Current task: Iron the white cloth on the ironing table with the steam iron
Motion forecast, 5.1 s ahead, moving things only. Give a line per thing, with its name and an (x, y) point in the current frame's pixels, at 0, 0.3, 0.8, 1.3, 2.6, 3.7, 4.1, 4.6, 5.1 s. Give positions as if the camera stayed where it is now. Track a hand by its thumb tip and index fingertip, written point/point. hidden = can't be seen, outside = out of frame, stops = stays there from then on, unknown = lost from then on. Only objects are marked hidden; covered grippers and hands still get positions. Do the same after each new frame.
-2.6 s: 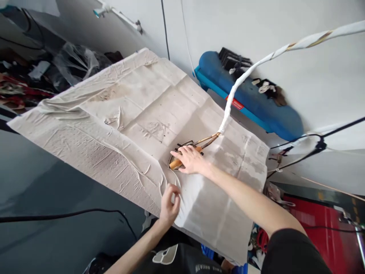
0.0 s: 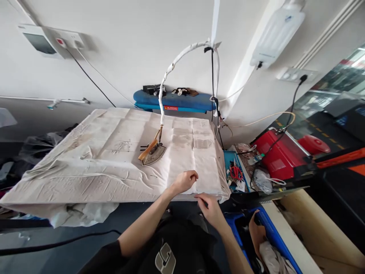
white creased cloth: (145, 145) (145, 145) (145, 145) (145, 145) (165, 147) (166, 143) stops
left hand: (194, 178)/(198, 179) (192, 150)/(195, 149) (198, 130)/(200, 128) (199, 131)/(199, 129) (194, 119)/(194, 120) (188, 123)/(189, 121) (187, 124)/(190, 121) (189, 119)/(191, 116) (162, 121)/(164, 116)
right hand: (200, 198)/(194, 199) (216, 173)/(213, 175) (211, 126)/(208, 129) (206, 126)/(203, 126) (209, 120)/(210, 121) (204, 125)/(203, 121) (204, 122)/(203, 120) (207, 120)/(205, 121) (207, 117)/(204, 117)

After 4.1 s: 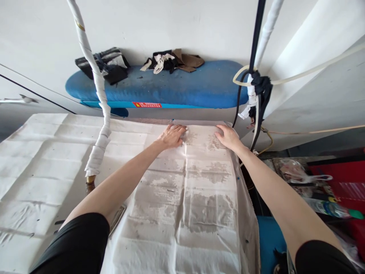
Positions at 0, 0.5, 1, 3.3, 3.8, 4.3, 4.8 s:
steam iron with wooden handle: (114, 217) (114, 217) (114, 217) (204, 135) stops
white creased cloth: (131, 190) (131, 190) (131, 190) (99, 189) (98, 177) stops
left hand: (180, 139)/(187, 132) (175, 140)/(181, 129) outside (47, 272)/outside (102, 197)/(110, 198) (123, 173)/(125, 172) (124, 174)/(125, 173)
right hand: (217, 133)/(215, 126) (223, 127)/(220, 129) (222, 137)/(214, 134) (192, 132)/(199, 129) (194, 131)/(199, 129) (194, 131)/(200, 129) (194, 132)/(198, 126)

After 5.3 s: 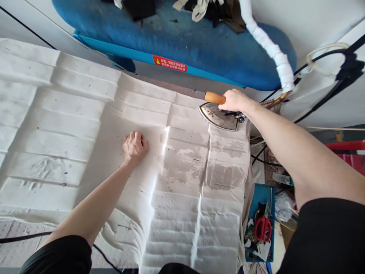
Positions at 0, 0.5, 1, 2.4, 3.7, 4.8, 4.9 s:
steam iron with wooden handle: (221, 113) (223, 111) (237, 116) (236, 115) (236, 115) (213, 109) (212, 110)
right hand: (218, 108)/(221, 103) (226, 107)/(230, 105) (236, 111)/(239, 97) (239, 110)/(245, 108) (239, 110)/(245, 110) (210, 104)/(215, 103) (210, 104)/(215, 104)

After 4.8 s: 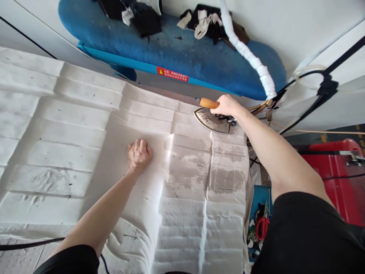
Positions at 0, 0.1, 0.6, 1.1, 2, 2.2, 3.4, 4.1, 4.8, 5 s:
steam iron with wooden handle: (214, 117) (213, 118) (215, 118) (236, 121) (231, 129) stops
right hand: (211, 113)/(216, 112) (212, 113)/(216, 113) (211, 113)/(214, 113) (239, 116)/(244, 117) (234, 125)/(236, 124) (233, 126)/(234, 124) (233, 125)/(237, 123) stops

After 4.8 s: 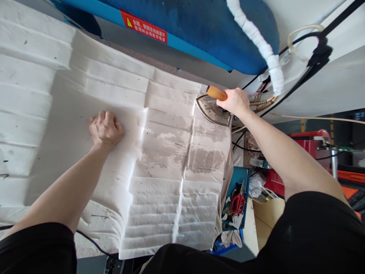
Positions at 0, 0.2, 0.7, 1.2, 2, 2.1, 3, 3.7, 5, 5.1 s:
steam iron with wooden handle: (216, 107) (215, 107) (193, 102) (194, 102) (194, 101) (194, 101) (194, 101) (218, 110) (164, 86) (171, 83)
right hand: (217, 100)/(222, 99) (219, 101)/(222, 100) (192, 92)/(194, 88) (191, 95)/(194, 91) (187, 94)/(195, 87) (187, 94)/(194, 87) (188, 94)/(194, 88) (222, 105)/(227, 104) (161, 72)/(165, 68) (161, 75)/(166, 71)

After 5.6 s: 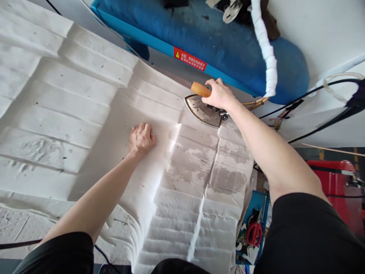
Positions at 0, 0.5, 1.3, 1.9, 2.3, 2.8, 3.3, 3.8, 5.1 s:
steam iron with wooden handle: (204, 107) (205, 107) (204, 106) (205, 106) (207, 108) (187, 96) stops
right hand: (202, 100)/(206, 87) (200, 100)/(206, 96) (201, 100)/(207, 97) (200, 99)/(207, 94) (202, 100)/(209, 97) (180, 82)/(189, 78) (178, 84)/(186, 81) (179, 84)/(187, 83) (180, 85)/(191, 82)

